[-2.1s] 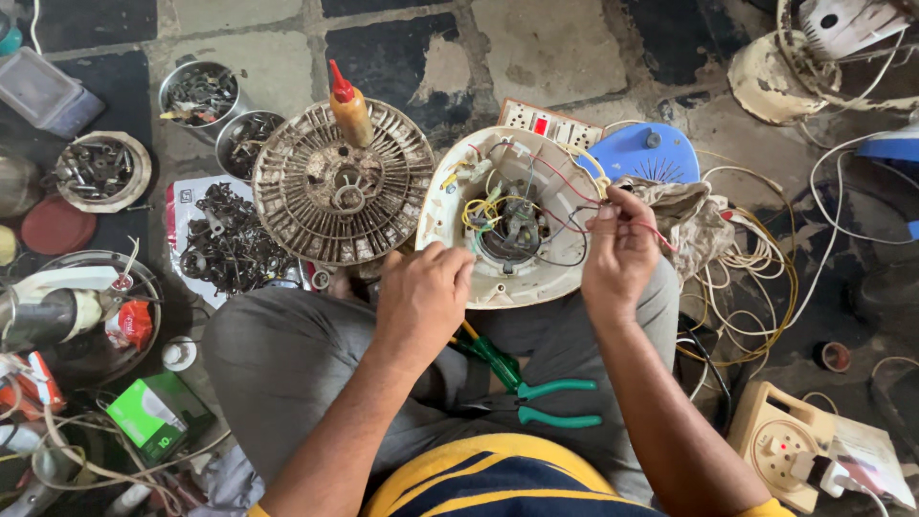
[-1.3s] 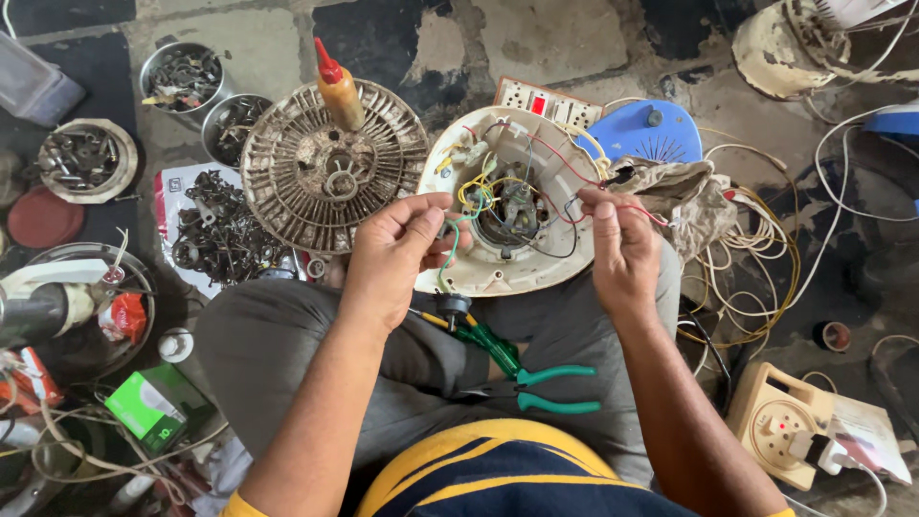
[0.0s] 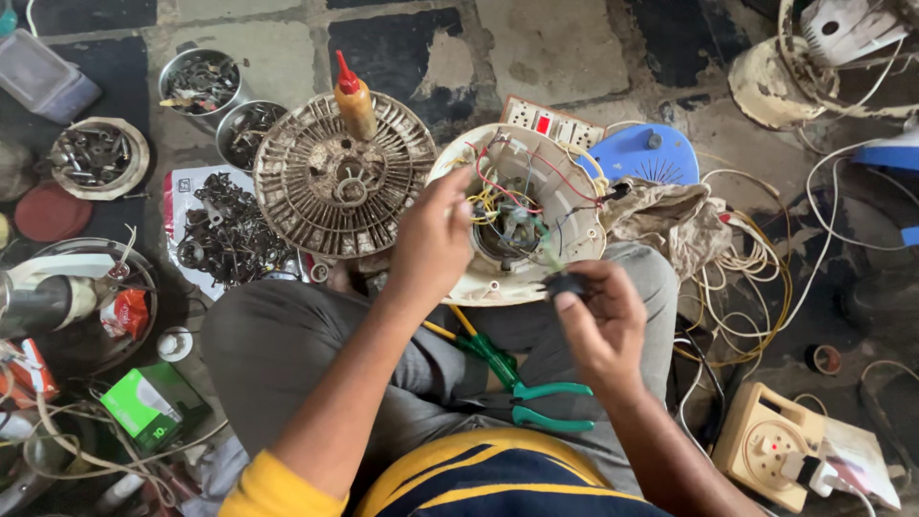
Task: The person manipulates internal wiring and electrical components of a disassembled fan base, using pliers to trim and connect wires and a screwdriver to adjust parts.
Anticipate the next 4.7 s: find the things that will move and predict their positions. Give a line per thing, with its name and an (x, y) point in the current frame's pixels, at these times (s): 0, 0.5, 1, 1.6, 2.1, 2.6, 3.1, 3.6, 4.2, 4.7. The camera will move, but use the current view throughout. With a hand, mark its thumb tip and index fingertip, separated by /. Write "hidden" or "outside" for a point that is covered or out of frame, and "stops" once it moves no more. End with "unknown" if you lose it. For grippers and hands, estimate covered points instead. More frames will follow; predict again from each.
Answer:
white plastic motor housing: (517, 215) (506, 220) (514, 224) (511, 224) (510, 220) (509, 221) (509, 220) (508, 221) (504, 221) (491, 226)
round black rotary switch: (564, 286) (607, 257) (579, 259) (573, 256) (581, 268) (617, 273) (613, 281) (637, 243) (605, 233) (597, 224)
green wire: (537, 233) (575, 199) (557, 194) (553, 191) (563, 217) (552, 234) (549, 237) (554, 203) (566, 168) (515, 182)
left hand: (467, 203)/(465, 167) (473, 262)/(479, 253) (484, 246)/(480, 205) (476, 229)/(480, 213) (488, 240)/(479, 217) (457, 201)/(448, 195) (465, 210)/(467, 199) (465, 206)/(471, 207) (475, 189)/(471, 178) (481, 169)/(469, 195)
right hand: (563, 297)/(569, 276) (636, 248)/(614, 230) (604, 251)/(587, 234) (602, 252)/(581, 231) (611, 265)/(593, 250) (625, 245)/(618, 254) (614, 249)/(608, 263) (606, 227)/(614, 233) (646, 188)/(603, 195) (564, 222)/(556, 200)

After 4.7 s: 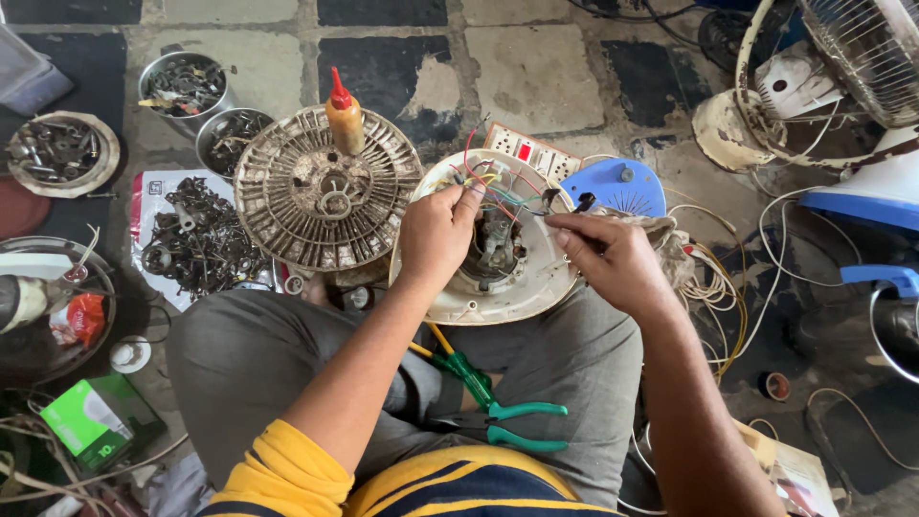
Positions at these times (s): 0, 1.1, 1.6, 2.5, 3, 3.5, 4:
round black rotary switch: (592, 244) hidden hidden (544, 244) (563, 239) (544, 234) (527, 243)
green wire: (514, 200) hidden hidden (485, 235) (504, 263) (498, 251) (475, 250)
red wire: (467, 152) (472, 186) (507, 184) stops
left hand: (482, 185)/(468, 209) (493, 241)/(488, 211) (505, 267)/(494, 246) (454, 242)/(448, 238) (489, 288)/(466, 268) (469, 250)/(470, 239) (473, 260)/(483, 254)
right hand: (560, 240)/(553, 219) (532, 224)/(520, 200) (526, 289)/(527, 272) (567, 244)/(571, 248) (594, 244)/(599, 245) (572, 244)/(580, 244) (582, 240)/(586, 229)

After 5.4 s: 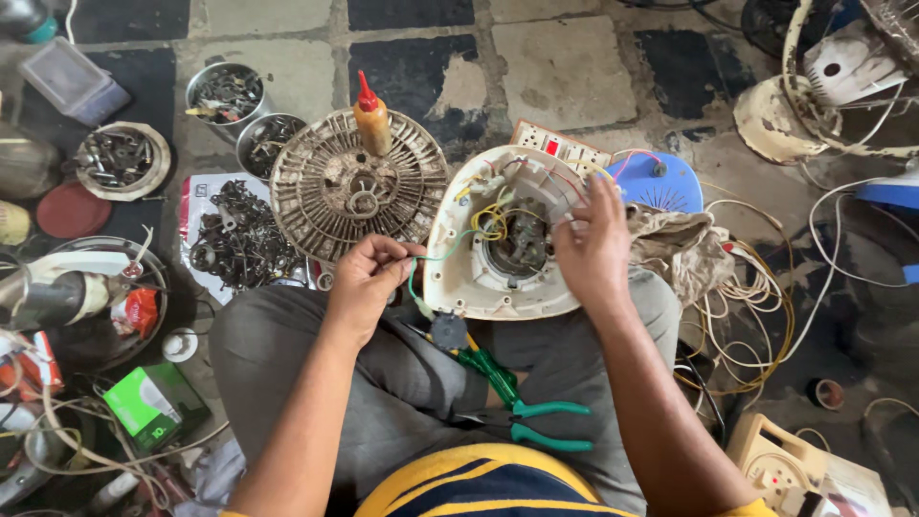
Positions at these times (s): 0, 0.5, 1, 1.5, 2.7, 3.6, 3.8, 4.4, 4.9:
round black rotary switch: (448, 332) (449, 328) (446, 323) hidden (468, 266) stops
green wire: (428, 258) (432, 255) (428, 243) (447, 238) (492, 192) (485, 200) stops
red wire: (572, 184) (581, 190) (554, 172) (536, 163) stops
left hand: (408, 263)/(402, 255) (412, 261)/(406, 251) (408, 250)/(411, 237) (408, 239)/(411, 214) (447, 259)/(453, 233) (459, 282)/(454, 252) stops
right hand: (566, 219)/(591, 172) (606, 212)/(652, 180) (589, 222)/(588, 196) (442, 313)/(447, 253) (487, 266)/(486, 259) (491, 265)/(479, 251) stops

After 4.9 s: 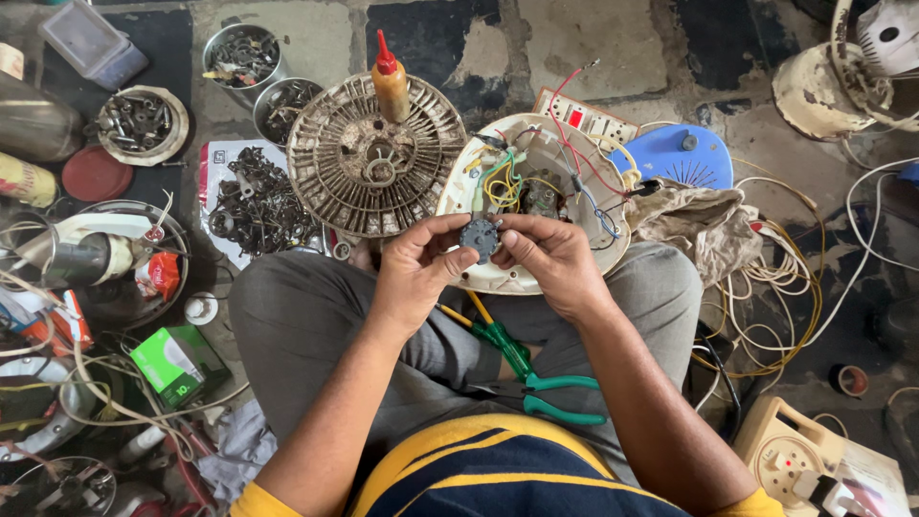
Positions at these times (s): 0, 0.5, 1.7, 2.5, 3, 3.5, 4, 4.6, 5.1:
round black rotary switch: (481, 238) (481, 238) (483, 238) (481, 239) (483, 242) (485, 240) (484, 240) (481, 239) (487, 263)
green wire: (505, 169) (505, 170) (507, 170) (509, 171) (510, 173) (511, 170) (511, 170) (511, 168) (543, 217)
left hand: (473, 256)/(469, 224) (473, 256)/(470, 224) (475, 256)/(471, 224) (475, 258)/(469, 226) (478, 259)/(474, 230) (480, 258)/(474, 227) (480, 259)/(474, 227) (473, 252)/(470, 223) (479, 255)/(485, 235)

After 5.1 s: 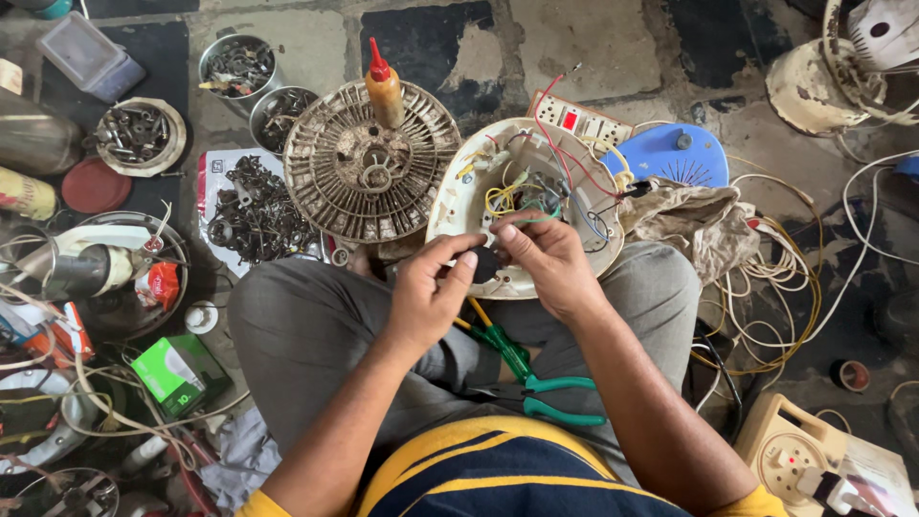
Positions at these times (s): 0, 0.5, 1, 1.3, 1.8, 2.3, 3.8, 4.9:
round black rotary switch: (482, 264) (475, 266) (483, 277) (478, 262) (423, 250) (373, 188) (427, 160) hidden
green wire: (537, 218) (542, 219) (542, 243) (541, 229) (465, 206) (439, 167) (455, 185) (479, 202)
left hand: (474, 257)/(480, 237) (492, 264)/(481, 249) (506, 291)/(485, 249) (498, 269)/(484, 244) (405, 235)/(410, 225) (364, 163)/(367, 166) (429, 182)/(425, 174) (443, 210)/(453, 199)
right hand: (510, 231)/(497, 223) (519, 225)/(504, 232) (504, 270)/(499, 265) (500, 258)/(495, 254) (508, 247)/(497, 245) (547, 258)/(543, 250) (525, 208)/(523, 189) (516, 215)/(513, 190)

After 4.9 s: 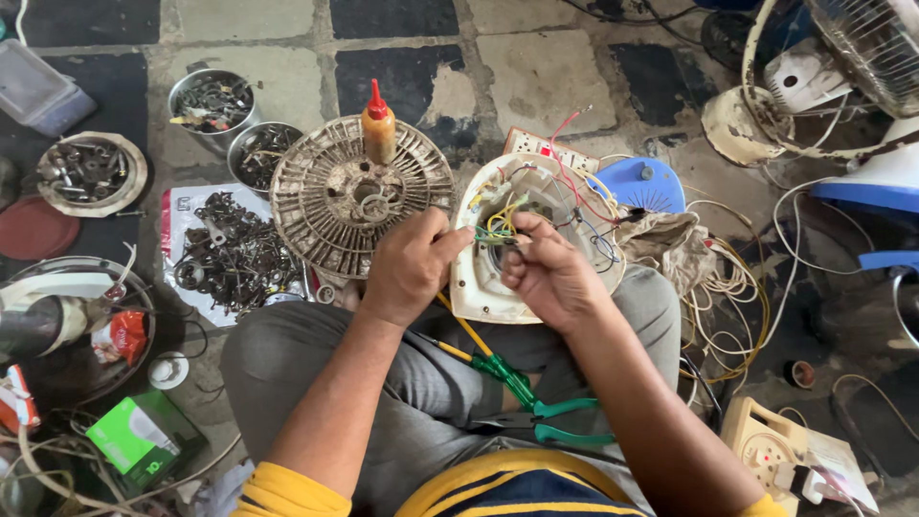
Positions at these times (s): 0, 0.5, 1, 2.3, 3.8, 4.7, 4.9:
green wire: (491, 237) (494, 235) (492, 256) (473, 225) (469, 208) (458, 241) (467, 233)
left hand: (458, 246)/(470, 236) (467, 260)/(477, 248) (466, 265)/(483, 253) (447, 230)/(446, 221) (453, 235)/(458, 237) (409, 197)/(411, 200) (460, 224)/(451, 226)
right hand: (525, 247)/(519, 223) (550, 245)/(527, 257) (519, 285)/(514, 291) (648, 345)/(648, 333) (462, 229)/(465, 216) (470, 250)/(470, 236) (464, 252)/(466, 236)

